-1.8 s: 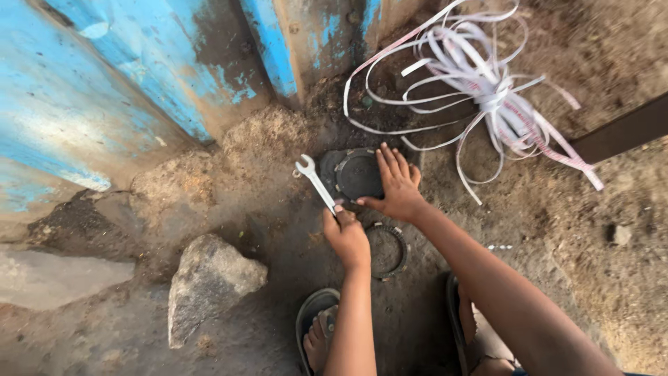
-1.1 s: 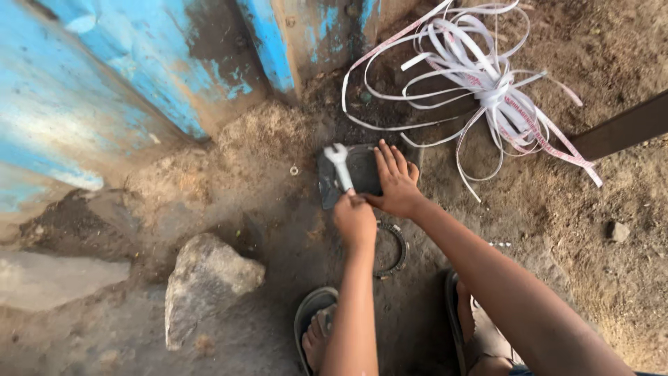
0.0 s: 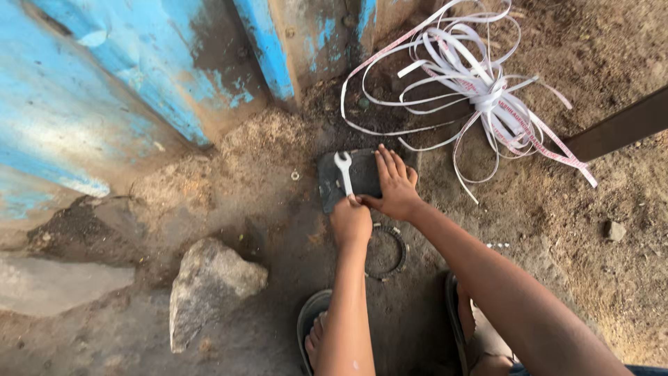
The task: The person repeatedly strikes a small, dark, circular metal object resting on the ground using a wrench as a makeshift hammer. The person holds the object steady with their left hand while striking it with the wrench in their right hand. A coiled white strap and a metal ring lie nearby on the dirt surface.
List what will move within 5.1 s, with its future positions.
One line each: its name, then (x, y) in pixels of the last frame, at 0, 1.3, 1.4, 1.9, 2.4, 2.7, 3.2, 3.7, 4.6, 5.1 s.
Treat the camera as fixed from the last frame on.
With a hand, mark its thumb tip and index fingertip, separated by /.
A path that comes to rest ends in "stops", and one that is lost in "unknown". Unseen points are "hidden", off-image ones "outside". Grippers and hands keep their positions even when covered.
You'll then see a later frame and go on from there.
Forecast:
silver open-ended wrench: (348, 184) (353, 186) (359, 186) (353, 178) (349, 169) (346, 171) (361, 179) (343, 178) (350, 173) (341, 165)
left hand: (356, 197)/(364, 204) (361, 204)/(363, 209) (367, 203)/(368, 211) (360, 195)/(363, 205) (357, 189)/(359, 195) (357, 192)/(357, 201) (362, 191)/(360, 199) (354, 197)/(356, 205) (359, 190)/(362, 196) (352, 182)/(357, 194)

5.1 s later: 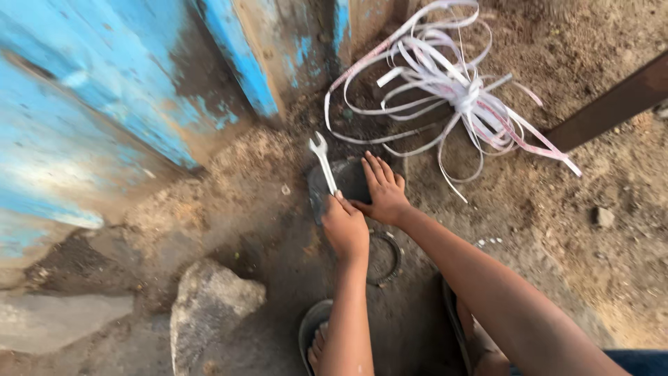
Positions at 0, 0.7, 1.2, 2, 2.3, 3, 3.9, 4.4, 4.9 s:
silver open-ended wrench: (329, 175) (343, 186) (316, 184) (337, 187) (327, 178) (342, 189) (338, 181) (311, 182) (346, 187)
left hand: (341, 191)/(347, 202) (349, 194)/(351, 205) (327, 197)/(334, 203) (348, 201)/(351, 203) (336, 191)/(341, 198) (352, 205)/(357, 213) (348, 196)/(351, 198) (323, 196)/(338, 202) (360, 205)/(356, 213)

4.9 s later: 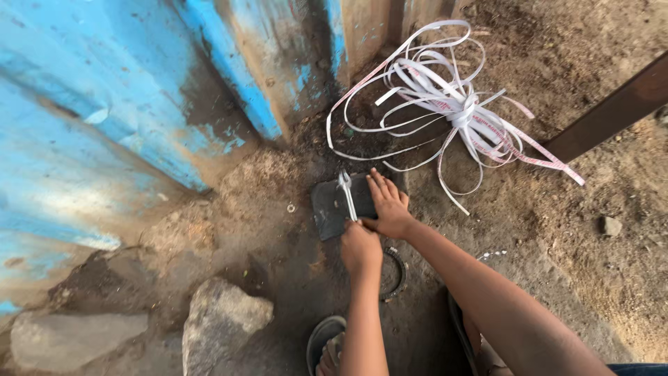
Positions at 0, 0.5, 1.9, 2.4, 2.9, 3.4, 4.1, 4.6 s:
silver open-ended wrench: (350, 204) (329, 199) (322, 198) (348, 206) (305, 205) (321, 207) (341, 203) (318, 204)
left hand: (364, 222)/(360, 229) (343, 212)/(349, 222) (335, 211)/(343, 219) (358, 220)/(367, 231) (316, 216)/(329, 223) (335, 219)/(349, 226) (353, 224)/(355, 220) (329, 220)/(337, 222)

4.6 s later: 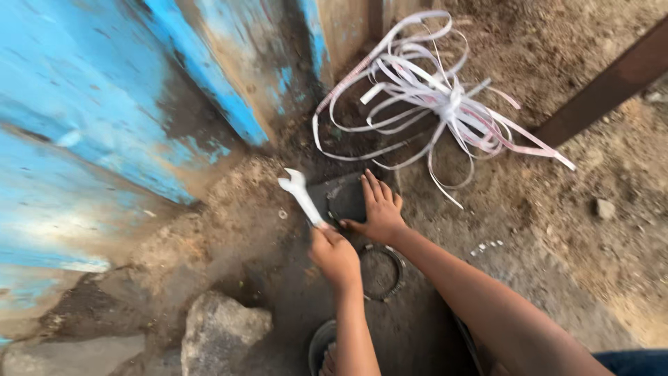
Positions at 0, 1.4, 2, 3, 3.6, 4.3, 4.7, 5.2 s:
silver open-ended wrench: (309, 208) (348, 207) (341, 202) (333, 211) (345, 209) (345, 209) (340, 208) (342, 202)
left hand: (321, 223)/(329, 225) (357, 218)/(361, 226) (341, 220)/(353, 203) (355, 230)/(352, 220) (354, 229)/(361, 229) (354, 228)/(358, 230) (348, 228)/(357, 231) (351, 223)/(358, 225)
right hand: (344, 226)/(367, 175) (356, 226)/(368, 180) (366, 219)/(362, 173) (356, 225)/(364, 174) stops

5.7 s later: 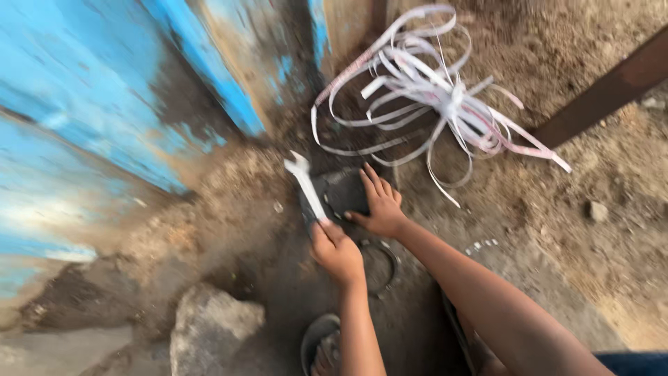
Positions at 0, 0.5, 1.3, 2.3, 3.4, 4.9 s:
silver open-ended wrench: (311, 195) (344, 198) (297, 201) (307, 194) (344, 198) (325, 209)
left hand: (322, 218)/(333, 225) (348, 215)/(351, 222) (302, 218)/(318, 231) (328, 220)/(333, 224) (347, 214)/(349, 226) (322, 221)/(343, 218)
right hand: (347, 218)/(363, 170) (352, 218)/(364, 170) (347, 221)/(362, 169) (348, 224)/(360, 172) (348, 220)/(360, 169) (364, 198)/(349, 187)

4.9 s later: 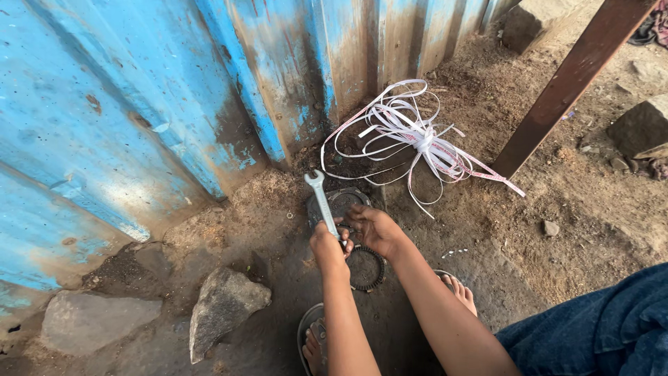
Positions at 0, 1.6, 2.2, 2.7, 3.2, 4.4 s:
silver open-ended wrench: (327, 213) (378, 222) (371, 206) (371, 205) (369, 203) (370, 181)
right hand: (358, 209)/(347, 204) (380, 225)/(376, 233) (375, 226)/(370, 215) (381, 216)/(378, 219) (378, 216)/(380, 216) (370, 201)/(376, 206)

